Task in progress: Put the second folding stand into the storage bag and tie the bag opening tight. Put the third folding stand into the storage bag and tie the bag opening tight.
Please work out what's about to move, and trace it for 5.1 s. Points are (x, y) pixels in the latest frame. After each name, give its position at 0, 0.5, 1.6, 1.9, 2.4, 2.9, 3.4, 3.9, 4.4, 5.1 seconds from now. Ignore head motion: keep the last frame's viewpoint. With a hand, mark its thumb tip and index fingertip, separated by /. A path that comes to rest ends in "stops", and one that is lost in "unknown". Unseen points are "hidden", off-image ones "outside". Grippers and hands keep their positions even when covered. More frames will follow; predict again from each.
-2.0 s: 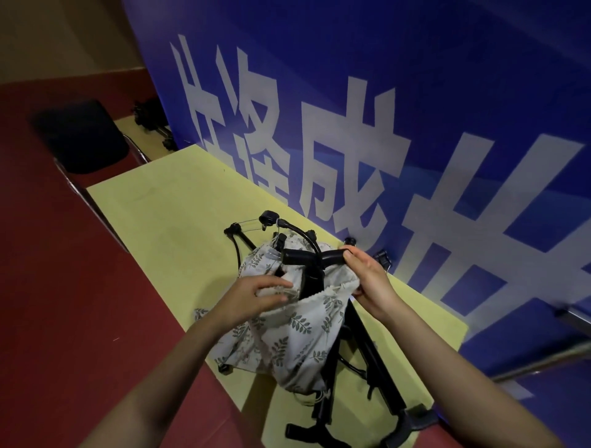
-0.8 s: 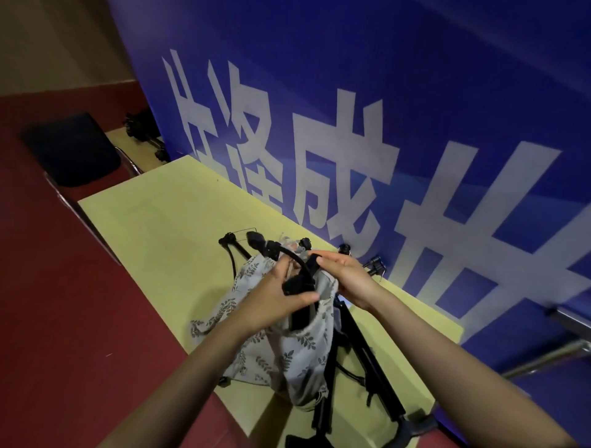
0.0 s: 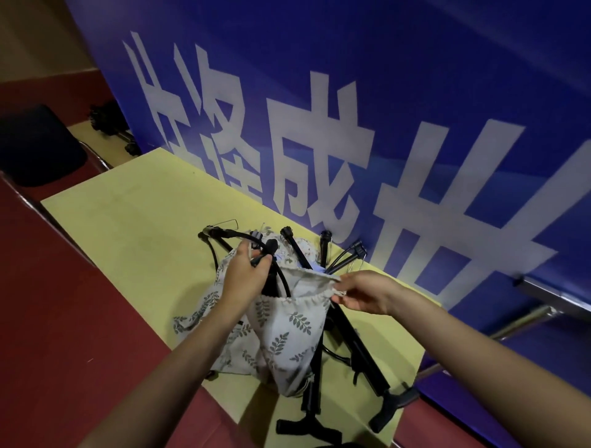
white leaf-print drawstring bag: (288, 328) (297, 340) (275, 382) (258, 402) (242, 412) (270, 372) (240, 342) (213, 294) (213, 295) (213, 299)
black pump-like folding stand (second): (268, 272) (274, 268) (306, 290) (286, 304) (265, 302) (280, 280) (308, 245) (255, 216) (251, 233) (250, 240)
light blue floral drawstring bag: hidden hidden hidden hidden hidden hidden hidden (276, 309) (270, 311) (270, 288)
left hand: (268, 252)/(249, 235) (272, 252)/(255, 236) (284, 259)/(303, 256) (271, 263)/(285, 258) (229, 221)/(245, 214) (270, 327)/(271, 312) (270, 261)/(271, 268) (241, 220)/(250, 234) (243, 239)/(227, 235) (232, 262)/(224, 251)
right hand: (335, 292)/(332, 288) (357, 312)/(355, 317) (312, 251)/(310, 265) (287, 268)/(299, 281) (279, 269)/(291, 278) (281, 270)/(294, 275) (318, 201)/(313, 216) (266, 186)/(255, 199) (290, 284)/(295, 274) (299, 263)/(300, 277)

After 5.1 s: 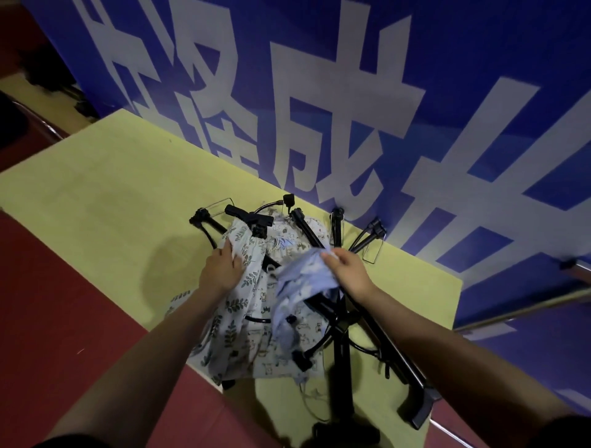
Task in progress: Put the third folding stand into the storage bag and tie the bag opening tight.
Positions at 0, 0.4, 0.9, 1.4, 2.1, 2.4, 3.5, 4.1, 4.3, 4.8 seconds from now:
light blue floral drawstring bag: (297, 291) (334, 231) (382, 282) (429, 292) (419, 259) (405, 262) (338, 274) (332, 301) (337, 300) (341, 302)
black pump-like folding stand (third): (362, 316) (362, 316) (362, 316) (362, 316) (362, 316) (362, 316) (371, 314) (384, 259) (381, 257) (397, 266)
left hand: (238, 254)/(226, 240) (245, 250)/(235, 243) (327, 236)/(340, 241) (386, 238)/(397, 233) (345, 200)/(336, 207) (359, 208)/(371, 210) (289, 214)/(295, 231) (292, 257)/(297, 268) (298, 258)/(307, 274) (311, 260)/(312, 282)
right hand: (322, 255)/(324, 270) (355, 193)/(332, 201) (412, 262)/(413, 282) (447, 252)/(436, 235) (384, 201)/(391, 213) (363, 212)/(359, 214) (360, 301)/(367, 293) (381, 270)/(384, 270) (378, 272)/(379, 265) (362, 291)/(359, 285)

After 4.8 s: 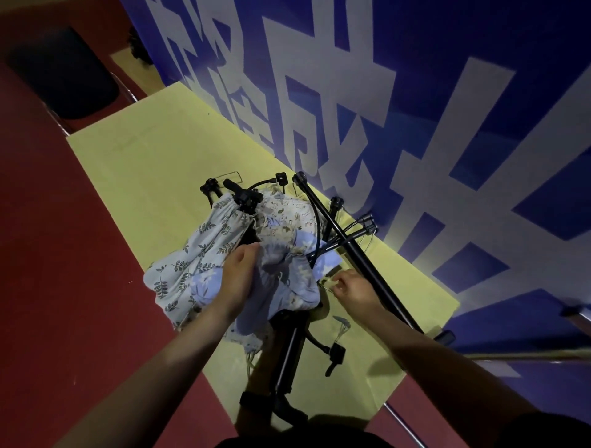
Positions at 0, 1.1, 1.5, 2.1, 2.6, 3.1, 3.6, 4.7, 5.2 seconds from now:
light blue floral drawstring bag: (270, 286) (258, 298) (232, 314) (214, 342) (225, 345) (214, 347) (143, 373) (245, 296) (221, 301)
black pump-like folding stand (third): (362, 263) (362, 263) (362, 263) (362, 263) (362, 263) (362, 263) (362, 263) (360, 273) (341, 240)
left hand: (259, 241)/(259, 263) (260, 265)/(259, 290) (239, 270)/(236, 297) (209, 300)/(228, 307) (211, 299)/(225, 289) (187, 291)/(204, 278) (169, 234)/(188, 252) (312, 301)/(309, 270) (244, 223)/(235, 227)
right hand: (331, 286)/(334, 280) (343, 282)/(333, 278) (268, 288)/(261, 288) (268, 311)/(261, 312) (287, 332)/(286, 300) (285, 332)/(292, 327) (255, 263)/(279, 284) (362, 299)/(372, 307) (350, 277)/(359, 286)

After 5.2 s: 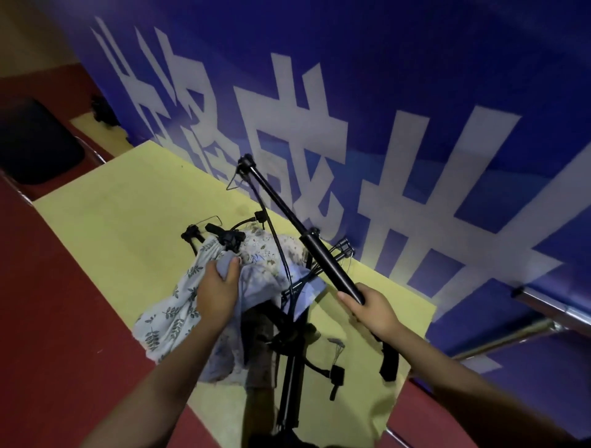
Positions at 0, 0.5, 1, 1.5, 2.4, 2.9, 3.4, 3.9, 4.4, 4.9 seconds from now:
light blue floral drawstring bag: (231, 323) (231, 347) (225, 354) (212, 400) stops
black pump-like folding stand (third): (325, 260) (333, 223) (355, 200) (341, 232) (366, 262) (342, 255) (334, 229) (339, 211) (346, 210) (331, 224)
left hand: (235, 258)/(225, 263) (240, 270)/(243, 275) (267, 253)/(275, 256) (253, 118)/(255, 126) (292, 152)/(294, 157) (294, 168)/(299, 170) (286, 181)/(298, 183) (307, 167)/(328, 177) (322, 176)/(340, 185) (319, 174)/(335, 179)
right hand: (338, 294)/(347, 301) (345, 264)/(348, 267) (366, 245)/(373, 247) (358, 274)/(361, 276) (374, 285)/(380, 299) (344, 257)/(346, 279) (338, 227)/(326, 238) (339, 216)/(330, 227) (345, 229)/(345, 220) (340, 219)/(331, 246)

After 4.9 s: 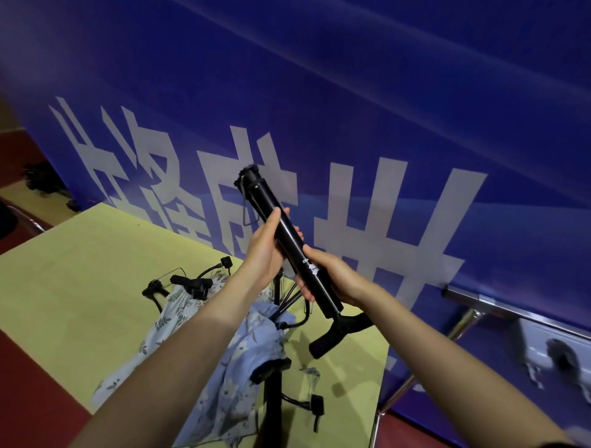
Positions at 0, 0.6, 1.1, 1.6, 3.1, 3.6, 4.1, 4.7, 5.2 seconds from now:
light blue floral drawstring bag: (235, 369) (235, 369) (235, 369) (235, 369) (235, 369) (235, 369) (235, 369) (290, 322) (264, 336)
black pump-like folding stand (third): (294, 249) (264, 218) (231, 266) (226, 255) (226, 259) (262, 291) (309, 299) (310, 295) (327, 308)
left hand: (279, 212)/(292, 216) (257, 197)/(251, 196) (219, 233)/(218, 239) (205, 224)/(208, 229) (198, 225)/(206, 235) (241, 261)/(254, 264) (252, 279)/(258, 290) (286, 293)/(279, 299) (261, 336)/(262, 343)
right hand: (300, 246)/(296, 269) (290, 273)/(298, 257) (285, 289)/(310, 303) (294, 288)/(314, 304) (298, 295)/(291, 308) (317, 318)/(328, 287) (331, 317)/(329, 327) (325, 308)/(326, 318) (343, 321)/(349, 335)

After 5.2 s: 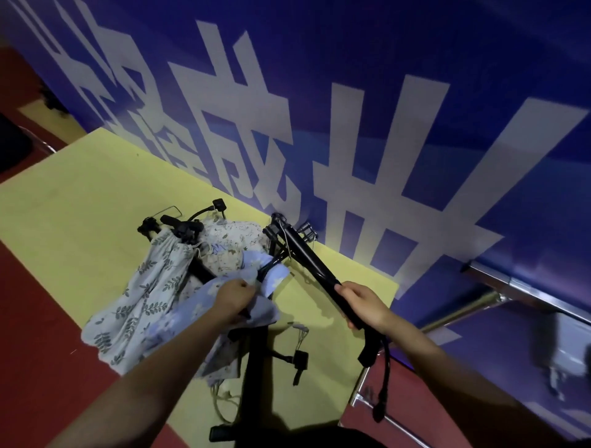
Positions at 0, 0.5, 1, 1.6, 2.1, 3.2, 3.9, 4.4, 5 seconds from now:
light blue floral drawstring bag: (212, 319) (198, 335) (172, 310) (186, 357) (172, 360) (118, 323) (48, 362) (7, 385) (88, 374)
black pump-like folding stand (third): (319, 270) (274, 298) (277, 296) (234, 288) (222, 240) (203, 238) (151, 248) (145, 243) (227, 270)
left hand: (246, 290)/(244, 300) (184, 279)/(187, 292) (235, 274)/(242, 282) (218, 269)/(219, 286) (191, 256)/(207, 265) (146, 208)/(161, 205) (124, 216)/(129, 226) (159, 227)/(164, 234) (170, 255)/(201, 273)
right hand: (335, 286)/(339, 302) (294, 301)/(304, 314) (265, 283)/(272, 298) (238, 278)/(245, 270) (263, 217)/(282, 200) (227, 231)/(226, 229) (189, 281)/(217, 284) (187, 201)/(194, 218) (221, 230)/(237, 236)

